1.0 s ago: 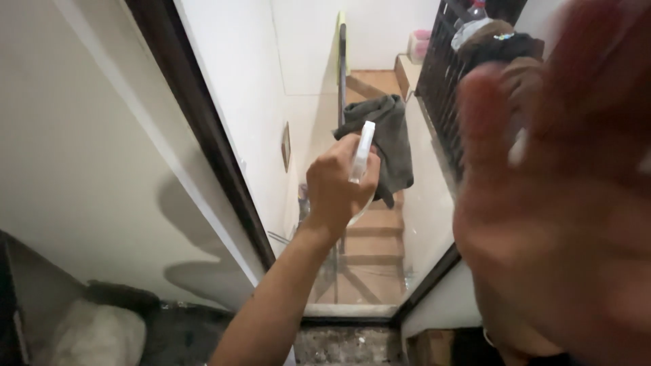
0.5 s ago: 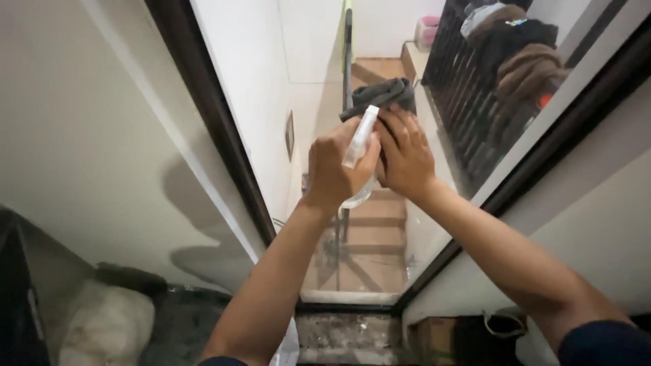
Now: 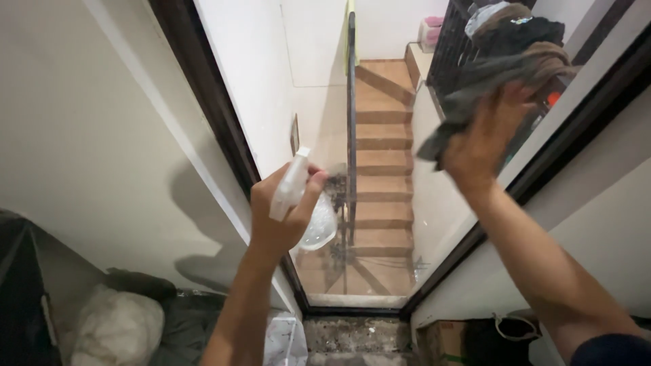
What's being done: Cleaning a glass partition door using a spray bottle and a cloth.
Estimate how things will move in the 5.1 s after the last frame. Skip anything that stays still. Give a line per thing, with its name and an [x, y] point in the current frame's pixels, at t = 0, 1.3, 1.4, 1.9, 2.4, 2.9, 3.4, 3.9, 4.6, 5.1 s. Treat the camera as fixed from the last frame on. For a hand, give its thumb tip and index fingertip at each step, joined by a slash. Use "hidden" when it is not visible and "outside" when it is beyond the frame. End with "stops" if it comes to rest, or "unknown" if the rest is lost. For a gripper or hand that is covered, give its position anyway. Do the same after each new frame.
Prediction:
clear spray bottle with white nozzle: [305, 205] [315, 245] [316, 245] [321, 243] [316, 242] [306, 242] [309, 234] [264, 236] [288, 229] [296, 184]
dark gray cleaning cloth: [478, 102] [527, 93] [527, 95] [522, 102] [514, 99] [328, 120] [504, 111] [308, 55] [543, 57] outside
left hand: [320, 172]/[321, 174] [325, 220]/[330, 220] [326, 218]/[331, 219] [329, 215]/[334, 215] [323, 216]/[328, 215] [315, 215]/[319, 215] [319, 207]/[324, 208] [270, 207]/[277, 207] [291, 198]/[297, 199] [295, 144]/[301, 143]
right hand: [461, 127]/[489, 89] [508, 115]/[551, 79] [509, 114]/[551, 79] [505, 120]/[548, 84] [494, 112]/[539, 77] [323, 146]/[308, 125] [494, 117]/[510, 80] [313, 64]/[288, 34] [570, 38]/[594, 9] [368, 21]/[346, 4]

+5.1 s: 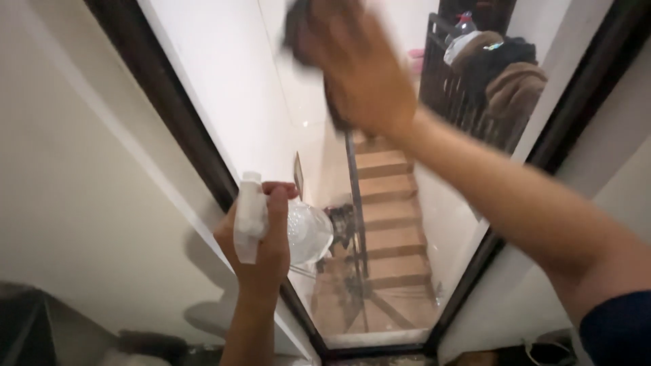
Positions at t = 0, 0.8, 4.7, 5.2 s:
clear spray bottle with white nozzle: [284, 226] [286, 195] [303, 285] [379, 198]
dark gray cleaning cloth: [320, 46] hidden hidden [433, 89]
left hand: [279, 190]/[286, 187] [286, 160]/[294, 162] [298, 256]/[304, 256] [394, 170]/[396, 164]

